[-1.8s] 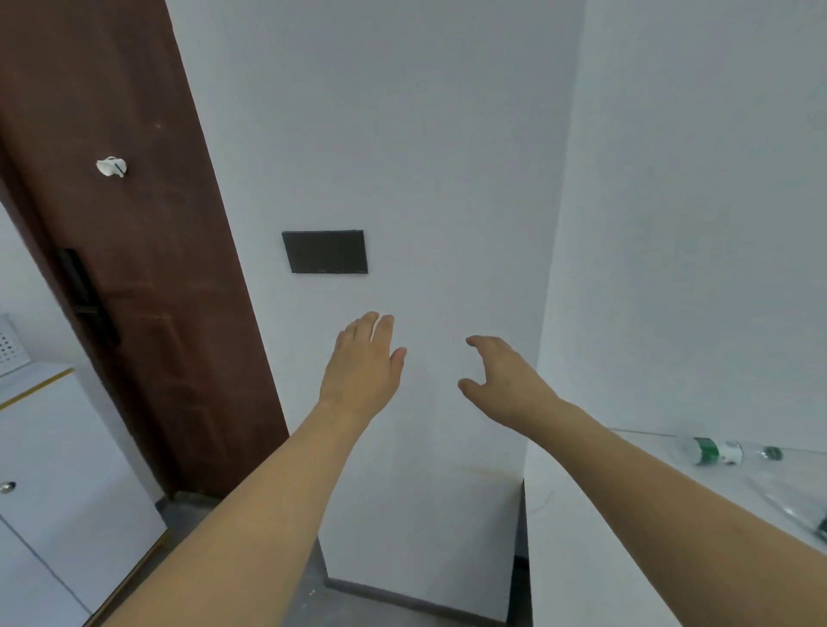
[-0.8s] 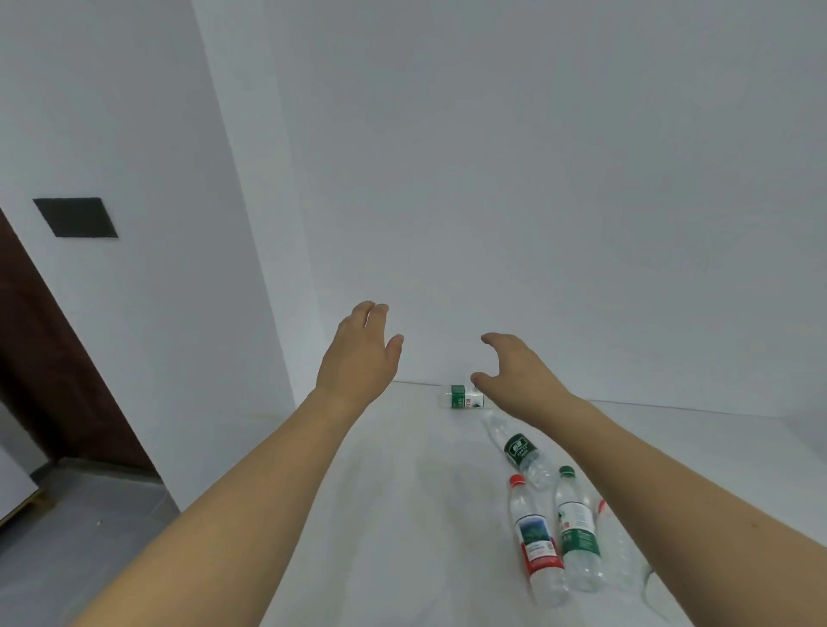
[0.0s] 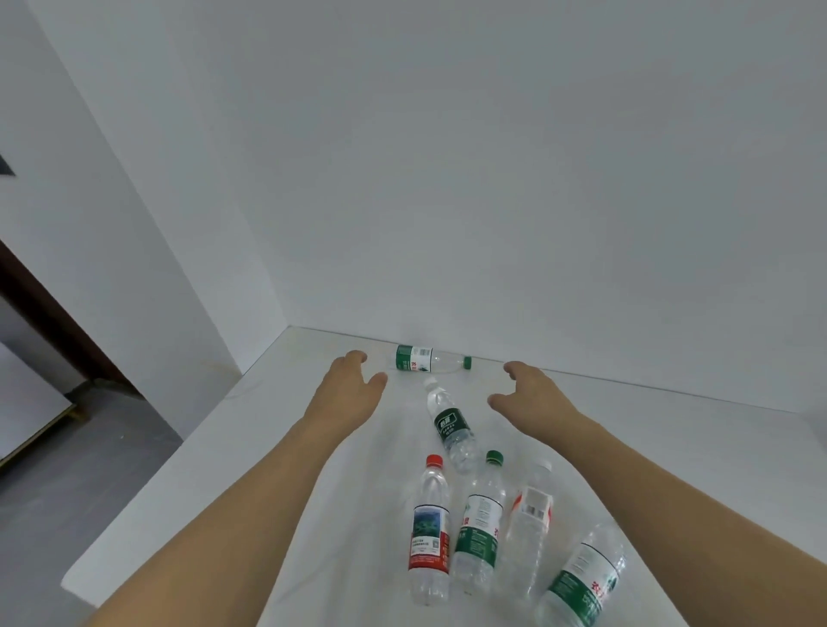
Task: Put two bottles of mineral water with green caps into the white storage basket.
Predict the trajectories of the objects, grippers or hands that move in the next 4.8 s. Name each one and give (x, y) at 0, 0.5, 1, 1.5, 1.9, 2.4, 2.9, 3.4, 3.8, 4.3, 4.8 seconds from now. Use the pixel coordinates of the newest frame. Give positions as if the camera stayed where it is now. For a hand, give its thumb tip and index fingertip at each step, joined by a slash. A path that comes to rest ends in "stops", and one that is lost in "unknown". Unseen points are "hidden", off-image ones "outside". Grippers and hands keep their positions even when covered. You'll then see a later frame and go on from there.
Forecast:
green-capped bottle with green and white label: (424, 359) (430, 356) (429, 363) (412, 327) (376, 272) (140, 358) outside outside outside outside outside
white-capped bottle with dark green label: (450, 423) (447, 432) (453, 439) (494, 364) (497, 317) (262, 372) outside outside outside outside outside
left hand: (381, 369)/(363, 351) (418, 352)/(418, 339) (426, 365)/(433, 348) (424, 321)/(406, 292) (394, 255)/(349, 214) (65, 373)/(45, 289) outside outside outside outside outside
right hand: (493, 396)/(506, 362) (437, 410)/(447, 401) (429, 412)/(449, 405) (469, 349)/(495, 334) (464, 265)/(496, 246) (165, 271)/(241, 240) outside outside outside outside outside

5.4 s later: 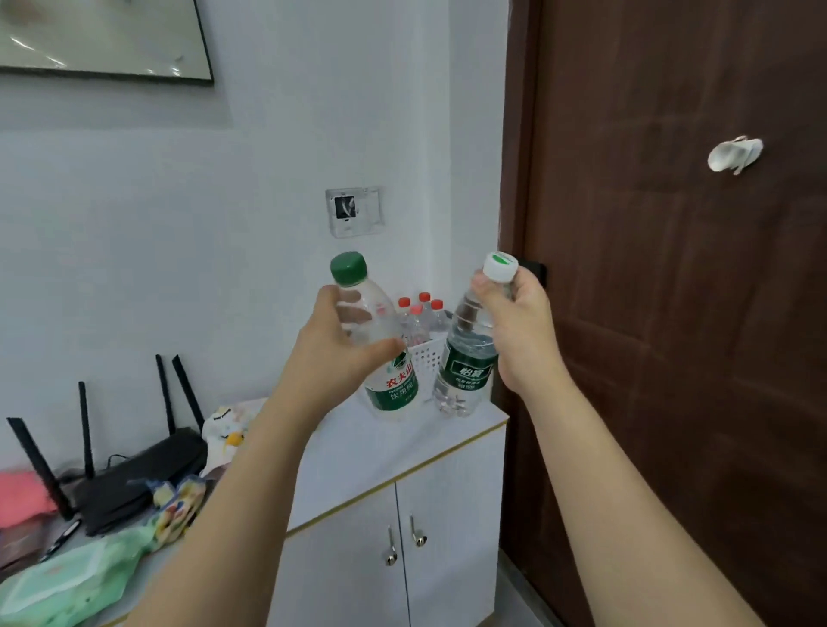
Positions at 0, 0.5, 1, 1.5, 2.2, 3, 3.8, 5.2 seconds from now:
green-capped bottle with green and white label: (377, 339) (355, 275) (364, 301) (376, 330) (375, 347) hidden (366, 336) hidden
white-capped bottle with dark green label: (473, 340) (407, 276) (394, 312) (398, 335) (394, 341) (395, 333) (395, 333) hidden
left hand: (403, 338)/(362, 294) (366, 268)/(338, 244) (375, 297)/(354, 278) (390, 337)/(374, 316) (383, 348)/(366, 327) (391, 320)/(375, 304) (579, 345)/(573, 302) unknown
right hand: (474, 273)/(478, 266) (406, 238)/(408, 234) (385, 291)/(387, 284) (393, 319)/(389, 305) (388, 323)/(384, 309) (447, 307)/(460, 276) (667, 378)/(711, 322) unknown

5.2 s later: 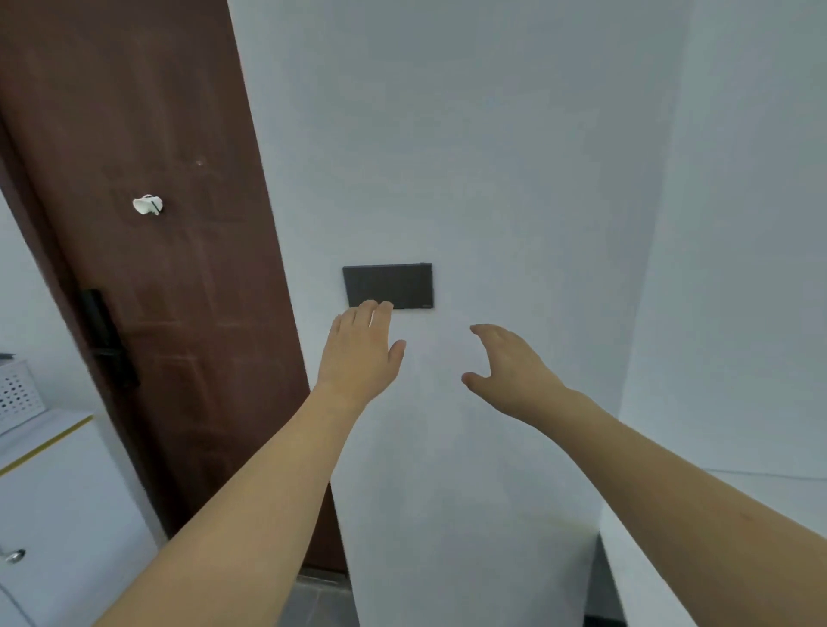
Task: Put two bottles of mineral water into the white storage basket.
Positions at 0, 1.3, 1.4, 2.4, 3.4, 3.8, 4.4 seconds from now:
left hand: (401, 338)/(385, 303) outside outside outside outside outside outside
right hand: (465, 369)/(475, 322) outside outside outside outside outside outside

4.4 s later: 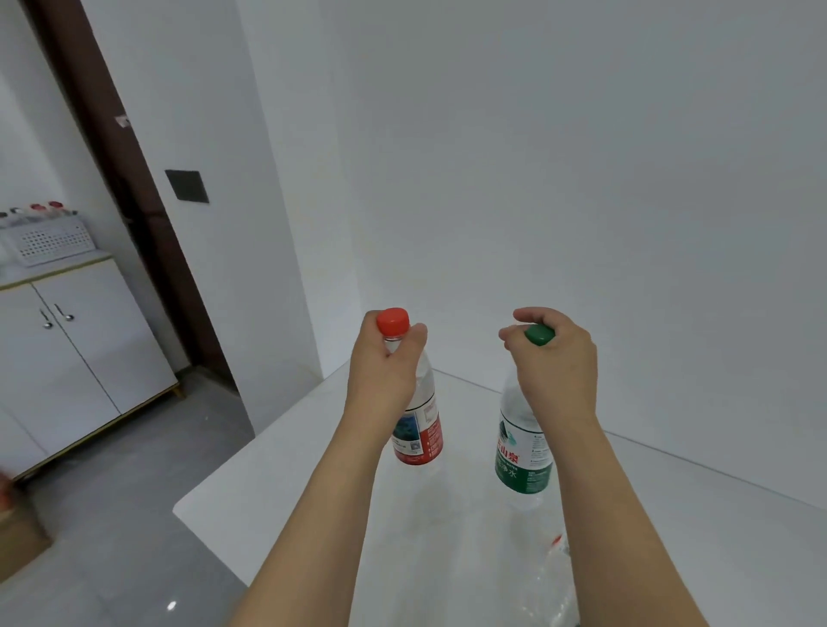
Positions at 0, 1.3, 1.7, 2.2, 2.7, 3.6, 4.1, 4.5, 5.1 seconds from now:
red-capped bottle with red and blue label: (411, 401) (109, 292) (44, 281) outside outside outside outside (19, 193) (51, 222)
green-capped bottle with green and white label: (526, 424) (162, 289) (95, 279) outside (0, 242) (2, 207) (17, 183) (37, 184) (65, 213)
left hand: (419, 320)/(409, 320) (138, 255)/(134, 253) (72, 247)/(70, 244) outside outside outside outside (15, 178)/(9, 176) (53, 212)/(48, 215)
right hand: (512, 329)/(511, 312) (182, 242)/(182, 229) (115, 237)/(115, 227) outside (10, 208)/(9, 202) (7, 183)/(7, 178) (26, 163)/(24, 159) (38, 167)/(35, 163) (64, 201)/(63, 207)

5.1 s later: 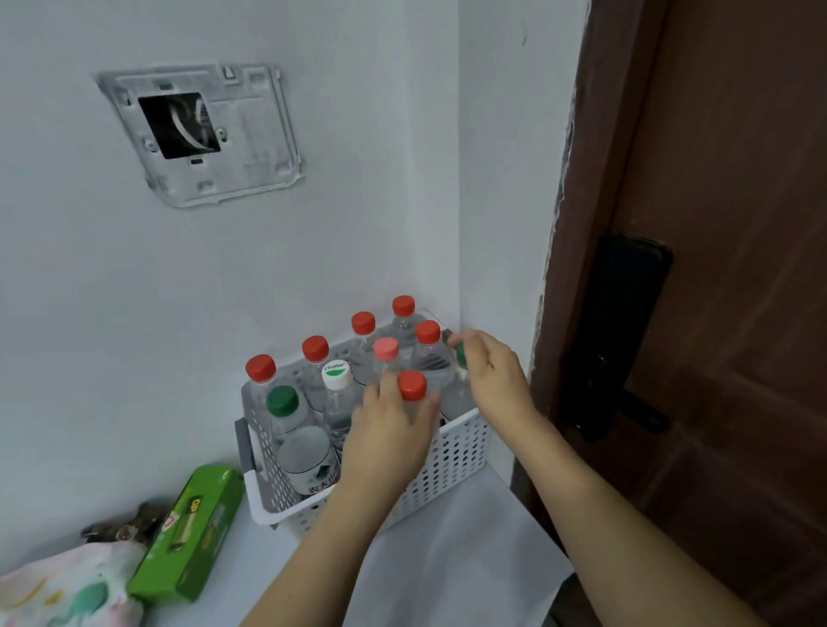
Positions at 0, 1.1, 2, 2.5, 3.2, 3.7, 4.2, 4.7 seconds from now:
red-capped bottle with red and blue label: (413, 416) hidden (419, 483) (419, 483) (419, 483) hidden hidden hidden
left hand: (432, 390)/(408, 384) (444, 395)/(405, 349) unknown
right hand: (468, 336)/(446, 347) (542, 400)/(572, 346) unknown

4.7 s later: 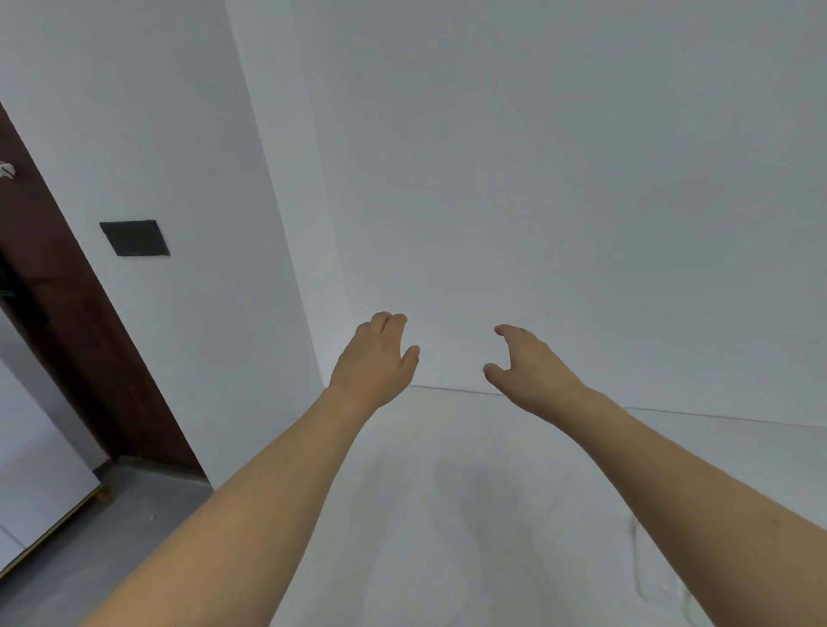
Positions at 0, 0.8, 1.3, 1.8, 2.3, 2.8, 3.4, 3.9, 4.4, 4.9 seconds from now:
white-capped clear bottle with red and white label: (653, 562) (653, 562) (653, 537) (643, 498) (660, 409) (448, 418) (216, 401) (83, 367) outside outside
green-capped bottle with green and white label: (695, 612) (695, 612) (683, 603) (685, 569) (695, 412) (524, 415) (311, 388) (198, 364) (73, 355) (10, 346)
left hand: (411, 342)/(400, 315) (666, 433)/(629, 406) (684, 526)/(640, 510) (671, 485)/(631, 472) (690, 395)/(637, 386) (478, 410)/(426, 386) (231, 389)/(195, 369) (92, 353)/(61, 345) outside outside
right hand: (490, 361)/(500, 322) (770, 446)/(762, 420) (728, 526)/(742, 538) (720, 487)/(723, 499) (733, 352)/(738, 347) (525, 359)/(531, 358) (269, 339)/(274, 333) (145, 319)/(147, 315) outside outside

